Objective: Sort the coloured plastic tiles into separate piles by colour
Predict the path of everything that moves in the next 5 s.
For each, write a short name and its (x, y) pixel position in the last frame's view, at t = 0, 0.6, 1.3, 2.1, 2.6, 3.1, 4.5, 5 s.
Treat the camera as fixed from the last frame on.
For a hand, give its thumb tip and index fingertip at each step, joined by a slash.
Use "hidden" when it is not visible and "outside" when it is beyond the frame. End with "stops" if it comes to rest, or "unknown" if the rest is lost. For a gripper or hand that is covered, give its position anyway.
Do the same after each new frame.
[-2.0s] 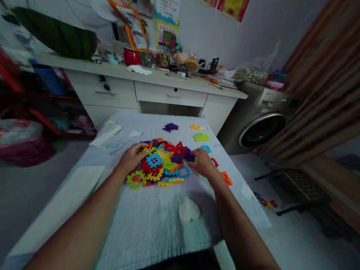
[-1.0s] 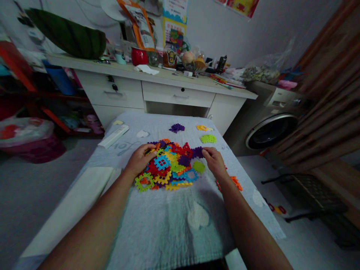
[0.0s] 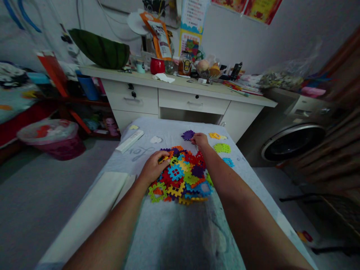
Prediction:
lime green plastic tile: (209, 178) (213, 179) (225, 153) (228, 149) stops
red plastic tile: (199, 159) (199, 159) (199, 159) (199, 159) (199, 159) (202, 163) hidden (238, 179)
right hand: (192, 136)/(194, 135) (215, 177)/(213, 172) (230, 158)/(229, 159) unknown

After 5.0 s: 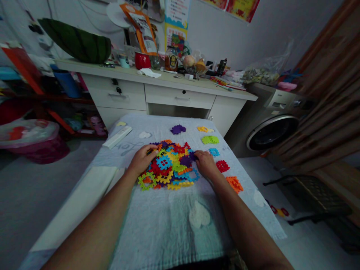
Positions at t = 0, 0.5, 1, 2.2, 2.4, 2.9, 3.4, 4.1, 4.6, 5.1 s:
purple plastic tile: (193, 155) (190, 138) (182, 128) stops
red plastic tile: (187, 147) (187, 147) (187, 147) (192, 142) (212, 144) (230, 160) (228, 164) stops
right hand: (198, 160)/(193, 156) (195, 140)/(193, 141) (185, 131)/(187, 128) (194, 143)/(195, 142) (211, 145)/(213, 144) (235, 162)/(232, 160) (236, 170)/(227, 165) (230, 164)/(228, 162) (199, 160)/(193, 153) (200, 157)/(197, 157)

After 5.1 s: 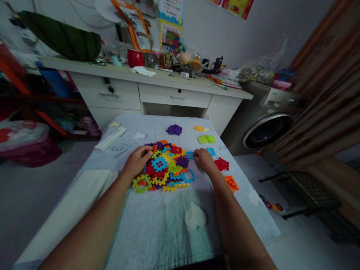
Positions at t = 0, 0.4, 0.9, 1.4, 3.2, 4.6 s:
blue lattice tile: (190, 154) (202, 150) (206, 151) stops
purple plastic tile: (182, 161) (182, 161) (182, 161) (183, 160) (176, 129) (176, 129)
red plastic tile: hidden hidden hidden hidden (176, 148) (226, 161)
right hand: (196, 157)/(193, 157) (209, 149)/(206, 149) (212, 152)/(210, 149) (184, 162)/(184, 158) unknown

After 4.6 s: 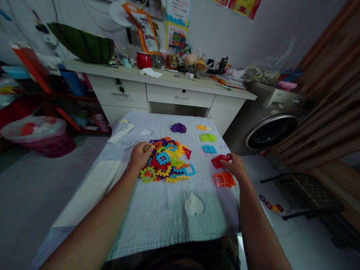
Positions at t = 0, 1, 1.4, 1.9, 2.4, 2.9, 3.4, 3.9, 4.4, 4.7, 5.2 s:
red plastic tile: (187, 152) (190, 153) (207, 156) (208, 160) (211, 163) stops
blue square frame tile: (189, 170) (189, 170) (189, 170) (189, 170) (191, 169) (209, 150) stops
right hand: (221, 160)/(226, 156) (191, 157)/(191, 151) (210, 162)/(206, 154) (210, 165)/(207, 156) (194, 170)/(191, 165) (214, 151)/(211, 149) (219, 147)/(216, 144) (194, 152)/(192, 148) (186, 156)/(184, 149) (187, 151)/(185, 150) (190, 152)/(191, 145)

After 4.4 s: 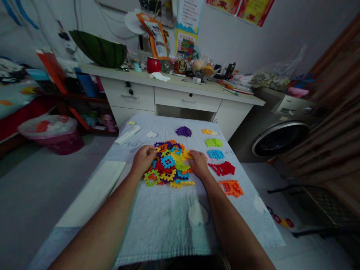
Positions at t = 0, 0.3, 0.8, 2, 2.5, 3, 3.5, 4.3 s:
yellow plastic tile: (187, 154) (190, 152) (193, 156) (197, 146) (208, 130) stops
right hand: (190, 160)/(189, 153) (193, 156)/(190, 155) (195, 156)/(196, 150) (196, 150)/(198, 146) (211, 131)/(214, 132) (212, 132)/(211, 134) (208, 131)/(206, 129) (181, 161)/(180, 156)

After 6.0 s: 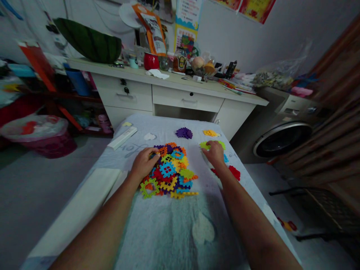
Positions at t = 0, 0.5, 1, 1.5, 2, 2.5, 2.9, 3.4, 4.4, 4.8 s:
lime green plastic tile: (205, 146) (209, 142) (214, 145) stops
blue open-centre tile: (177, 154) (177, 154) (177, 154) (178, 155) (193, 150) (216, 157) stops
lime green lattice tile: hidden hidden hidden hidden (177, 158) (177, 158) (177, 158) (177, 158) (183, 160) (197, 148)
right hand: (203, 149)/(206, 146) (208, 144)/(211, 142) (182, 159)/(183, 152) (181, 160)/(181, 155) (200, 149)/(196, 150) (221, 151)/(216, 151) (221, 154)/(218, 150) (184, 165)/(182, 157) (182, 165)/(182, 157) (197, 153)/(197, 144)

